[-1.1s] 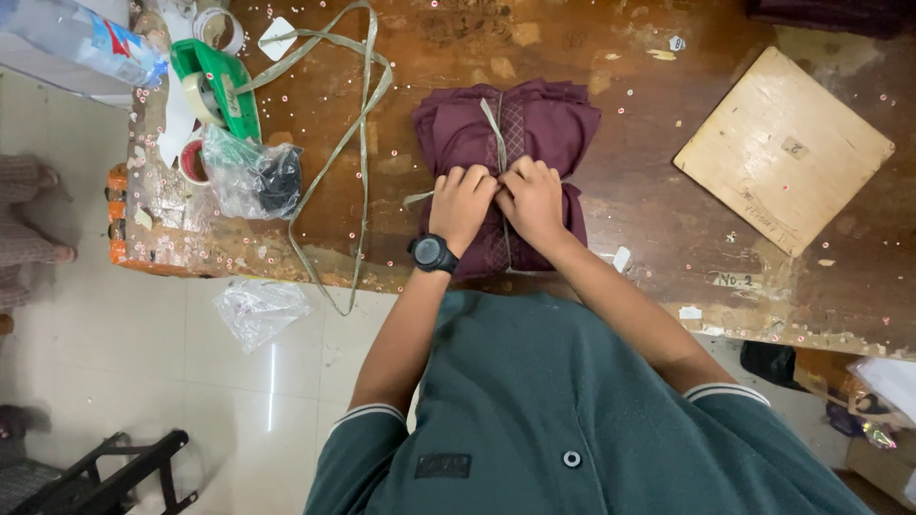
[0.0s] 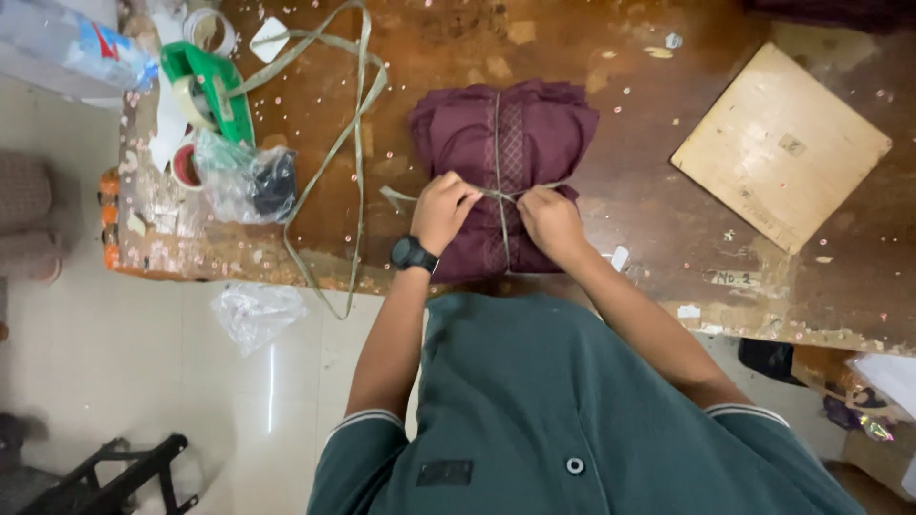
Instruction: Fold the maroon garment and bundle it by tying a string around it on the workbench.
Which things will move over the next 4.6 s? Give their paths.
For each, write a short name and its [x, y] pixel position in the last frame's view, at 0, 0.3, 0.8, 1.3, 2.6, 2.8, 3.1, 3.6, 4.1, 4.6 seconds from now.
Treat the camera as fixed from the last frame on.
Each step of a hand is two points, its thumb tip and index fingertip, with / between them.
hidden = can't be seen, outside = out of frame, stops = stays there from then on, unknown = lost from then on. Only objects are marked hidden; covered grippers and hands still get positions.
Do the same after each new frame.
olive tying string: [499, 193] [498, 193] [499, 193] [495, 192] [470, 195] [469, 193] [471, 189] [473, 191] [502, 190] [502, 190]
left hand: [481, 195]/[475, 197] [473, 195]/[469, 196] [470, 196]/[469, 189] [455, 194]/[454, 193] [408, 166]/[421, 195] [404, 145]/[413, 177] [397, 134]/[405, 161] [419, 158]/[425, 159] [493, 184]/[490, 175] [494, 191]/[493, 188]
right hand: [522, 206]/[525, 208] [521, 205]/[524, 207] [554, 209]/[581, 186] [541, 222]/[555, 199] [456, 204]/[476, 217] [452, 195]/[474, 209] [453, 189]/[469, 204] [478, 193]/[465, 183] [530, 192]/[524, 173] [516, 185]/[515, 182]

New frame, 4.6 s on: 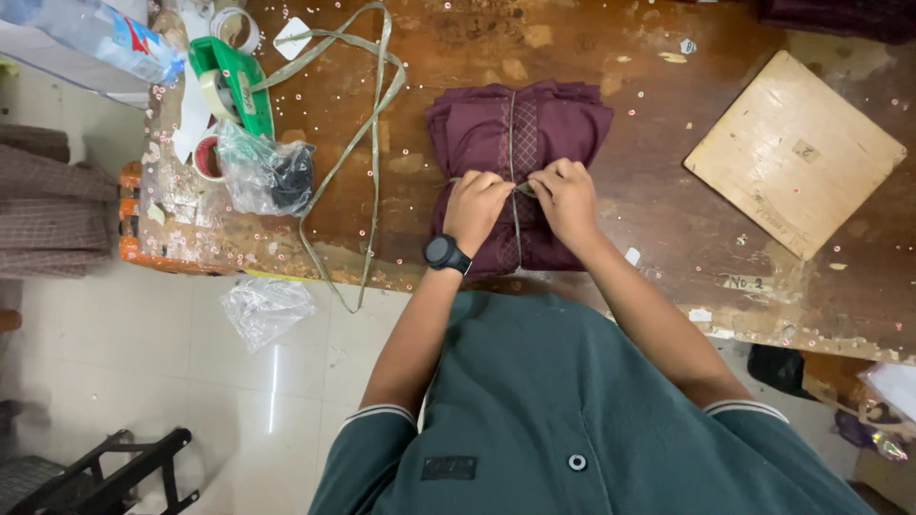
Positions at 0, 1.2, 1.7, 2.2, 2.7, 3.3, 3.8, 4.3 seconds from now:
folded maroon garment bundle: [517, 176] [517, 176] [520, 176] [529, 133] [526, 188] stops
left hand: [511, 186]/[510, 183] [514, 203]/[510, 188] [435, 158]/[433, 165] [412, 113]/[453, 99] [471, 203]/[477, 185] [496, 212]/[496, 180] [466, 197]/[436, 179] [488, 185]/[465, 183]
right hand: [532, 182]/[531, 179] [544, 184]/[545, 180] [596, 146]/[606, 158] [624, 153]/[607, 143] [601, 204]/[604, 184] [581, 208]/[588, 179] [571, 203]/[587, 198] [563, 207]/[567, 210]

